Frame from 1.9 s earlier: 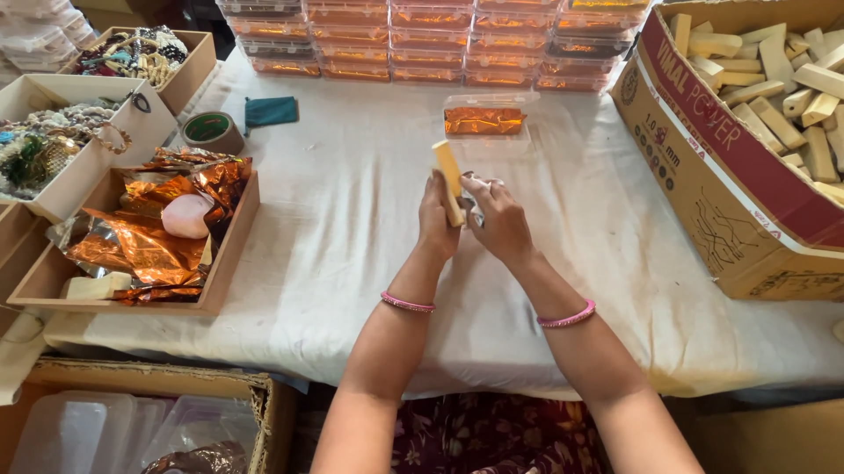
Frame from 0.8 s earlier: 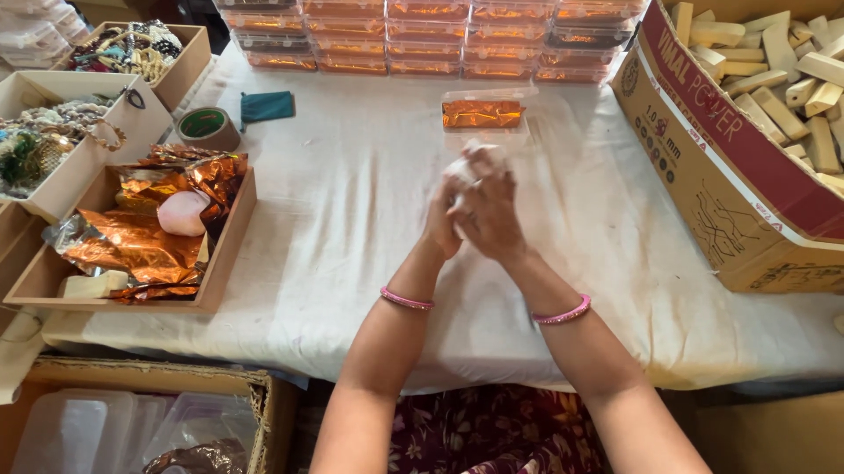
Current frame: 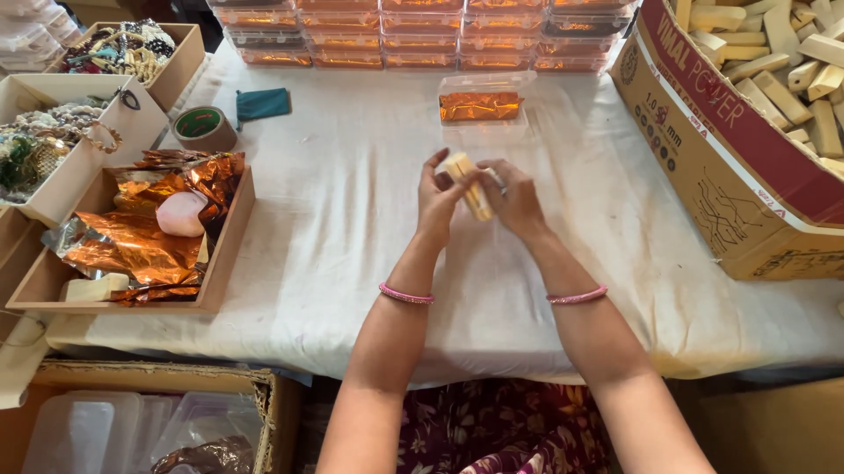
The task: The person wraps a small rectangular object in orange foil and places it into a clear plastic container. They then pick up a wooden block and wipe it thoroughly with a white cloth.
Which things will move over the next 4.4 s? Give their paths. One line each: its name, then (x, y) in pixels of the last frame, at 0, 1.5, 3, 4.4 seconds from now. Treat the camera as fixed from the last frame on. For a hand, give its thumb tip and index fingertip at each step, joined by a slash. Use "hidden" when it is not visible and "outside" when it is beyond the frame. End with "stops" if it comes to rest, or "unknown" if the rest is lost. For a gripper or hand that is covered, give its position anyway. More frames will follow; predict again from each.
pale wooden block: (467, 186) (464, 165) (462, 196) hidden
white cloth: (497, 188) (478, 185) (485, 192) (456, 160)
left hand: (473, 179)/(450, 153) (458, 162)/(457, 143) (462, 201)/(452, 185) (448, 162)/(464, 153)
right hand: (479, 176)/(478, 165) (476, 178)/(476, 152) (474, 189)/(478, 161) (451, 188)/(447, 163)

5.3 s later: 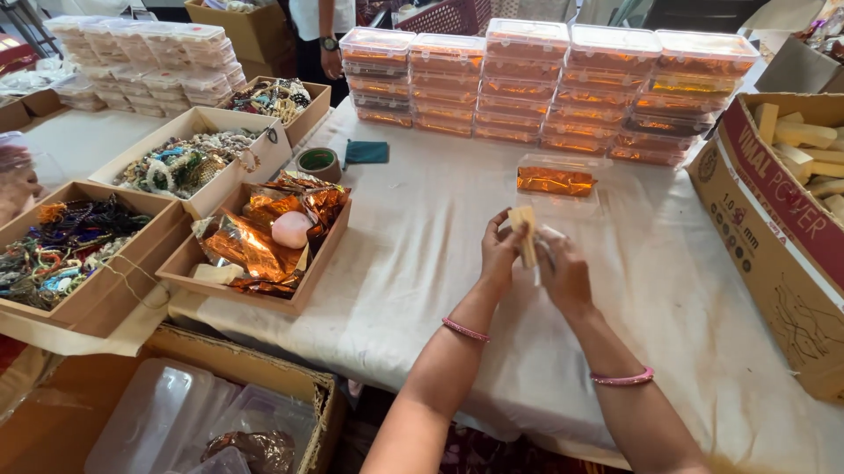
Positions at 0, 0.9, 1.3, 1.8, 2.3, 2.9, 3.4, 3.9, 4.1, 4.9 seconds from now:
pale wooden block: (524, 236) (550, 263) (522, 236) (568, 272) (564, 261) (558, 247) (575, 271) (512, 231) (522, 240) (573, 284)
white cloth: (546, 248) (577, 225) (536, 269) (540, 263) (556, 250) (596, 246) (602, 249) (532, 252) (545, 234) (590, 280)
left hand: (525, 227)/(515, 212) (549, 241)/(560, 231) (516, 230)/(505, 205) (535, 280)/(526, 258) (540, 278)/(530, 258) (553, 266)/(549, 239) (568, 263)/(580, 260) (509, 225)/(517, 221) (522, 234)/(546, 231) (581, 291)/(581, 269)
right hand: (541, 243)/(542, 232) (552, 240)/(563, 219) (532, 258)/(538, 234) (534, 273)/(531, 249) (537, 268)/(540, 244) (588, 241)/(590, 230) (616, 237)/(610, 234) (523, 275)/(525, 251) (527, 266)/(533, 236) (588, 239)/(578, 258)

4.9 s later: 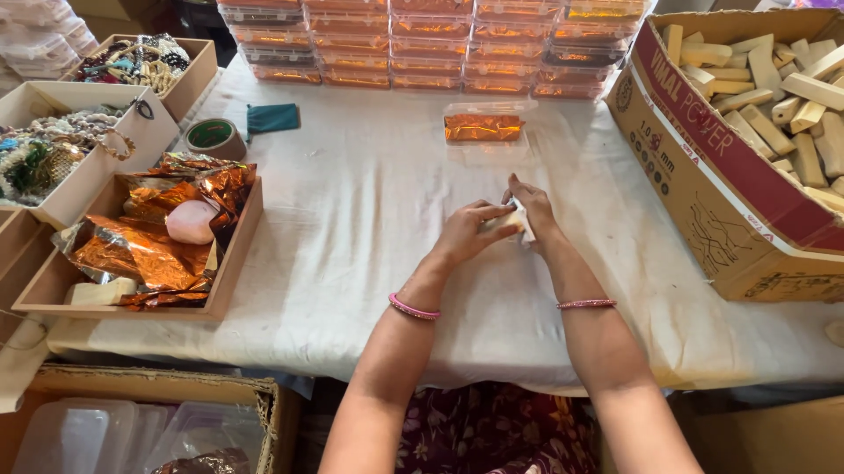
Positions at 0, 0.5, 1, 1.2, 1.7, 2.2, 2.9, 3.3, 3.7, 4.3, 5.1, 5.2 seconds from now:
pale wooden block: (504, 224) (504, 227) (504, 224) (496, 218) (484, 196) (483, 217) (480, 215) (463, 214) (487, 239) (485, 234) (483, 228) (500, 212)
white cloth: (520, 217) (511, 213) (513, 208) (506, 210) (492, 213) (509, 171) (502, 195) (483, 202) (493, 225) (482, 160) (503, 182) (527, 201)
left hand: (512, 230)/(509, 208) (511, 235)/(508, 213) (513, 237)/(510, 211) (512, 233)/(510, 208) (493, 200)/(484, 182) (474, 195)/(487, 186) (483, 230)/(474, 203) (467, 216)/(449, 184) (498, 249)/(490, 184) (474, 195)/(480, 194) (483, 197)/(497, 190) (499, 208)/(503, 193)
right hand: (514, 176)/(506, 197) (511, 172)/(497, 199) (519, 170)/(499, 197) (513, 173)/(493, 194) (503, 180)/(479, 179) (491, 188)/(497, 161) (501, 213)/(493, 188) (475, 212)/(474, 194) (487, 204)/(491, 201) (483, 193)/(481, 185) (497, 192)/(498, 182) (532, 175)/(527, 184)

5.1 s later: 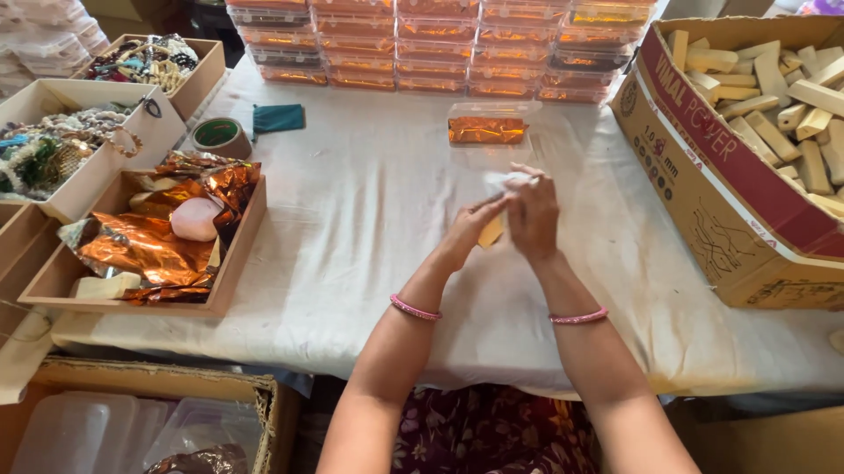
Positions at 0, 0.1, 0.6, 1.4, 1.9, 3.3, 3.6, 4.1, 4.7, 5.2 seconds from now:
pale wooden block: (491, 229) (508, 214) (479, 216) (461, 205) (498, 220) (472, 202) (458, 185) (485, 206) (471, 204) (458, 202)
white cloth: (512, 183) (535, 203) (503, 229) (475, 188) (535, 199) (499, 184) (455, 211) (490, 219) (492, 188) (481, 202)
left hand: (491, 199)/(505, 192) (508, 210)/(512, 194) (489, 230)/(464, 188) (456, 186)/(474, 177) (494, 198)/(508, 189) (461, 190)/(476, 179) (438, 189)/(460, 183) (488, 203)/(484, 176) (497, 231)/(485, 185) (468, 192)/(448, 173)
right hand: (506, 193)/(507, 183) (540, 178)/(536, 187) (494, 207)/(496, 192) (462, 216)/(470, 180) (553, 172)/(542, 177) (488, 196)/(500, 174) (449, 232)/(443, 196) (506, 188)/(503, 175) (502, 200)/(508, 178) (483, 214)/(480, 196)

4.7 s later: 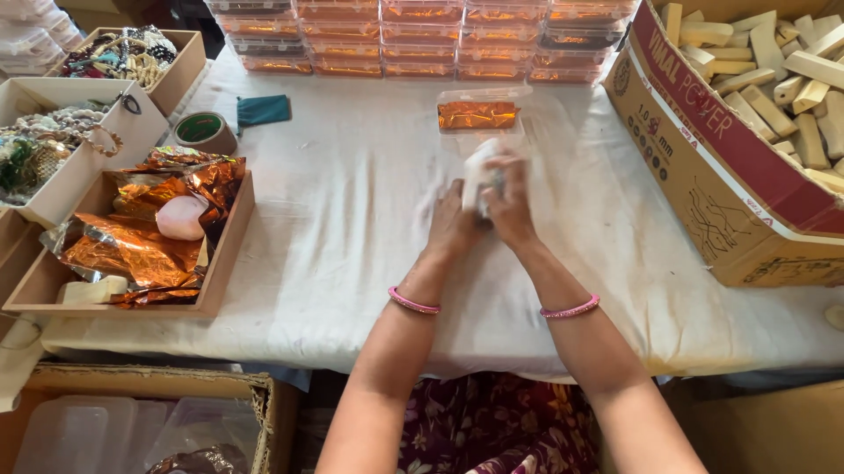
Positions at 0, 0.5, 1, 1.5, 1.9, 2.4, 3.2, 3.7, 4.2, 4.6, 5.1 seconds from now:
pale wooden block: (461, 191) (447, 190) (446, 189) (456, 209) (462, 201) (448, 207) (438, 192) (443, 232) stops
pale wooden block: hidden hidden hidden hidden hidden hidden (484, 191) (441, 170) (437, 172) stops
white cloth: (483, 174) (472, 189) (486, 176) (468, 163) (484, 163) (469, 168) (502, 216) (466, 211) (456, 178) (431, 210) (434, 204)
left hand: (490, 217)/(476, 171) (459, 179)/(438, 159) (444, 170)/(457, 172) (454, 180)/(468, 163) (425, 167)/(468, 160) (413, 168)/(456, 165) (450, 182)/(434, 159) (427, 164)/(431, 148) (444, 178)/(463, 169) (424, 171)/(432, 150) (421, 172)/(429, 149)
right hand: (493, 186)/(499, 163) (475, 201)/(471, 183) (484, 190)/(483, 175) (473, 191)/(468, 165) (479, 190)/(473, 167) (460, 197)/(455, 181) (485, 196)/(494, 176) (452, 197)/(456, 186) (443, 216)/(443, 179) (443, 219)/(425, 200) (444, 226)/(430, 206)

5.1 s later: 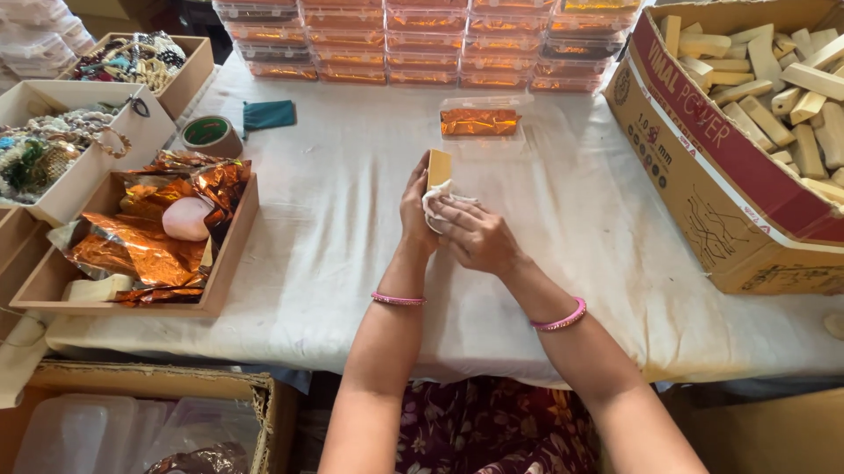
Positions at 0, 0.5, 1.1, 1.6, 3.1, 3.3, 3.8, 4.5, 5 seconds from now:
pale wooden block: (451, 235) (451, 235) (451, 235) (451, 235) hidden (457, 196) (462, 196) hidden hidden
pale wooden block: (439, 176) (450, 174) (464, 193) (483, 203) (494, 183) (493, 188) (477, 198) hidden hidden
white cloth: (440, 207) (454, 189) (493, 174) (514, 169) (547, 179) (547, 179) (547, 179) (471, 197) (469, 192)
left hand: (427, 175)/(435, 152) (435, 179)/(444, 159) (452, 176)/(467, 162) (481, 187)/(491, 174) (471, 199)/(457, 175) (468, 194)/(444, 167) (463, 195)/(450, 160) (469, 218)/(457, 186) (464, 216)/(445, 159)
right hand: (450, 230)/(437, 209) (460, 222)/(439, 202) (494, 186)/(493, 163) (513, 177)/(512, 168) (488, 183)/(502, 161) (491, 188)/(502, 169) (474, 214)/(474, 183) (478, 214)/(469, 198) (461, 213)/(461, 205)

